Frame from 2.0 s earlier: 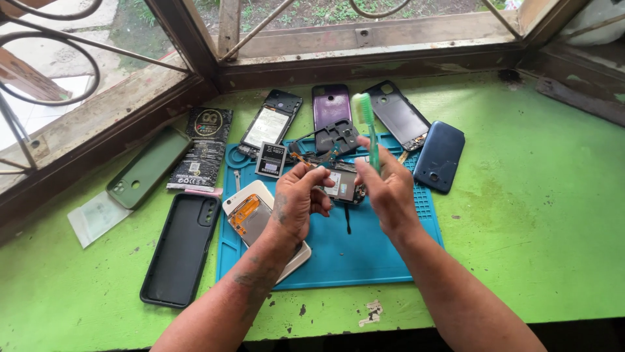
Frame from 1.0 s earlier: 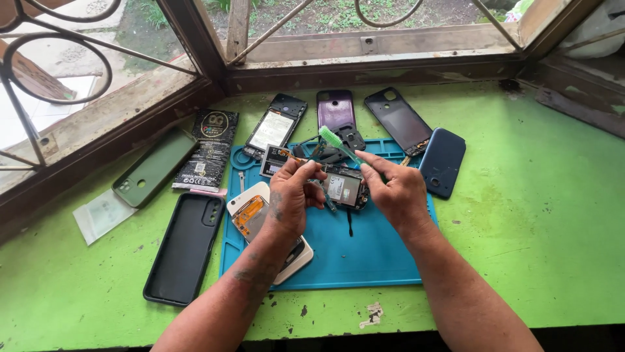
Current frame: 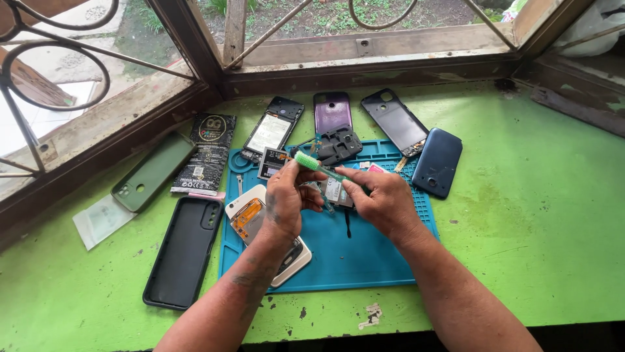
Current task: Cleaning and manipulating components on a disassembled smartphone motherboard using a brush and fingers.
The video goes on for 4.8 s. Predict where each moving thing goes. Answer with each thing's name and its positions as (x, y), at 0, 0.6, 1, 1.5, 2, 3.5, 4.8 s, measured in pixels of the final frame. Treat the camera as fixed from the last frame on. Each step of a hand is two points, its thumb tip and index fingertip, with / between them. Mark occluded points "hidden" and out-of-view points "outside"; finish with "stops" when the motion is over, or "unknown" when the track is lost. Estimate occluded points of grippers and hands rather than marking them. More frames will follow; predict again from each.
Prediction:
green toothbrush: (330, 173) (343, 171) (347, 166) (348, 167) (340, 172) (370, 150) (372, 149)
small circuit board with orange flex cable: (305, 154) (299, 148) (304, 150) (305, 161) (312, 165) (323, 169) (336, 174)
left hand: (294, 160)/(317, 161) (282, 159)/(304, 156) (288, 159)/(310, 158) (297, 161)/(307, 160) (309, 162)/(311, 160) (312, 170)/(318, 163) (330, 178)/(336, 178)
right hand: (348, 179)/(337, 164) (357, 175)/(347, 161) (362, 175)/(353, 160) (361, 172)/(349, 160) (357, 175)/(345, 163) (371, 159)/(372, 144) (382, 156)/(383, 146)

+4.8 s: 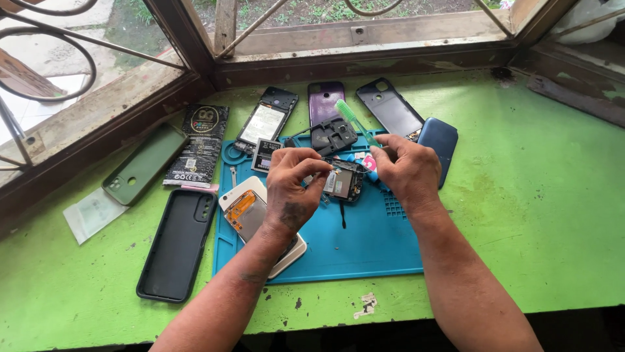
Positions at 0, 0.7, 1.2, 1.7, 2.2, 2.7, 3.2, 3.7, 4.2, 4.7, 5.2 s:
green toothbrush: (365, 134) (394, 134) (401, 167) (394, 178) stops
small circuit board with orange flex cable: (331, 164) (338, 161) (333, 156) (332, 156) (334, 155) (346, 160) (350, 161) (357, 151) (358, 148) (354, 158) (353, 155)
left hand: (325, 169)/(331, 168) (322, 170)/(328, 167) (317, 170)/(325, 164) (316, 169)/(323, 165) (318, 170)/(325, 165) (328, 178)/(335, 175) (324, 181)/(337, 175) (311, 169)/(321, 145) (327, 181)/(322, 158) (329, 183)/(327, 160) (330, 183)/(331, 161)
right hand: (378, 146)/(379, 136) (400, 149)/(393, 124) (399, 168)/(385, 162) (401, 174)/(394, 169) (401, 151)/(399, 159) (367, 157)/(359, 146) (360, 171)/(354, 167) (371, 156)/(368, 156) (374, 153)/(370, 157) (370, 162)/(366, 168) (370, 161)/(366, 166)

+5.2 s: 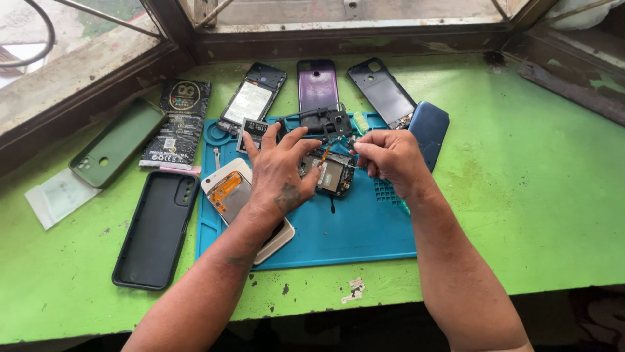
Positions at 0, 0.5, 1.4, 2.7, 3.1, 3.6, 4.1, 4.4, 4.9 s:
small circuit board with orange flex cable: (341, 139) (337, 137) (339, 142) (344, 144) (359, 129) (359, 136) (359, 140) stops
left hand: (317, 168)/(318, 145) (322, 157)/(317, 153) (314, 151)/(315, 152) (320, 157)/(320, 144) (327, 167)/(328, 156) (329, 166)/(332, 159) (327, 162)/(326, 161) (325, 163)/(324, 162) (321, 161)/(319, 161)
right hand: (358, 146)/(354, 151) (355, 144)/(348, 146) (358, 139)/(348, 143) (352, 151)/(347, 153) (369, 132)/(365, 134) (370, 141)/(364, 143) stops

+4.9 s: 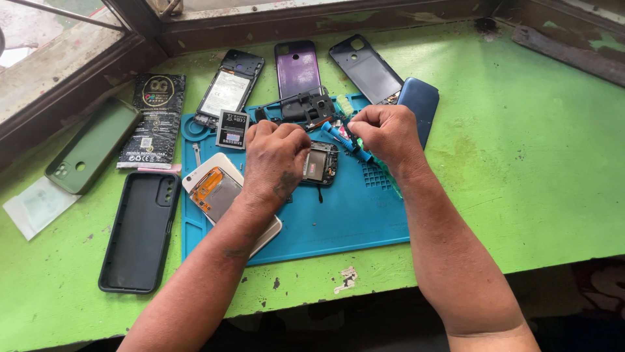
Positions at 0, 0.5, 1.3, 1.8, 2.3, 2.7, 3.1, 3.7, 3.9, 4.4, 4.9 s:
small circuit board with orange flex cable: (344, 125) (342, 126) (344, 127) (343, 128) (344, 128) (351, 123) (349, 123) (344, 125) (345, 125) (352, 141) (346, 148)
black phone chassis with metal plate: (309, 162) (309, 162) (309, 162) (309, 162) (309, 162) (309, 162) (309, 162) (299, 163) stops
narrow blue-green circuit board: (288, 197) (287, 198) (285, 198) (282, 200) (282, 201) (281, 211) stops
left hand: (308, 147)/(306, 148) (306, 148)/(305, 149) (303, 147)/(304, 149) (303, 148)/(302, 148) (305, 148)/(304, 147) (310, 152)/(306, 142) (315, 150)/(313, 144) (325, 159)/(324, 150) stops
right hand: (355, 125)/(348, 128) (355, 126)/(348, 130) (359, 129)/(351, 134) (357, 130)/(351, 134) (358, 128)/(350, 132) (366, 125)/(359, 133) (361, 125)/(356, 129) (361, 132)/(351, 129) (361, 132)/(352, 126) (363, 150)/(356, 141) (351, 155)/(346, 143)

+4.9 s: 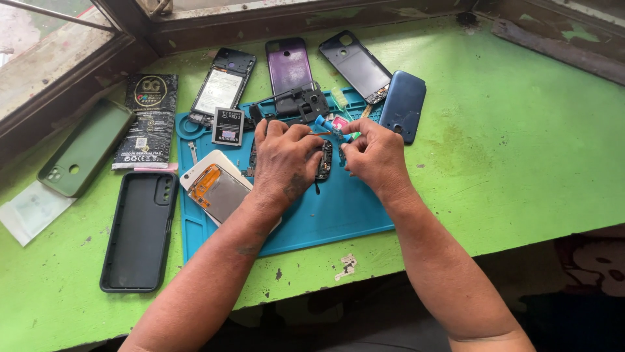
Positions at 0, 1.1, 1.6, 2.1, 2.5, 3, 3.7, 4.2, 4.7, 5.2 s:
small circuit board with orange flex cable: (340, 140) (348, 115) (330, 120) (329, 123) (333, 122) stops
left hand: (320, 153)/(321, 145) (314, 149)/(313, 147) (312, 149)/(310, 146) (300, 152)/(296, 141) (308, 152)/(303, 144) (307, 150)/(309, 145) (303, 150)/(299, 144) (300, 150)/(299, 149) (301, 150)/(300, 149) (306, 151)/(305, 149)
right hand: (346, 146)/(340, 135) (354, 121)/(353, 108) (335, 122)/(334, 108) (332, 128)/(332, 111) (338, 127)/(338, 109) stops

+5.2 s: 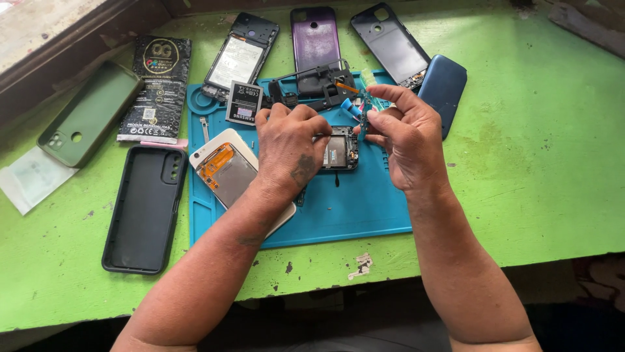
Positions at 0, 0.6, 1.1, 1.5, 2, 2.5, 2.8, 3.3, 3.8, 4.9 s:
small circuit board with orange flex cable: (364, 109) (363, 108) (360, 109) (359, 110) (376, 108) (369, 128) (367, 137) (358, 135) (355, 140) (353, 143)
left hand: (327, 136)/(326, 135) (326, 135)/(327, 135) (327, 135)/(326, 134) (333, 135)/(331, 130) (337, 138)/(340, 130) (338, 139)/(333, 133) (326, 138)/(327, 113) (332, 140)/(334, 117) (335, 141)/(335, 119) (338, 143)/(336, 116)
right hand: (369, 117)/(369, 90) (368, 116)/(367, 89) (366, 117)/(365, 91) (366, 117)/(365, 92) (380, 111)/(380, 88) (377, 132)/(368, 111) (377, 136)/(365, 112) (364, 135)/(357, 110) (367, 134)/(362, 111) (382, 134)/(380, 115)

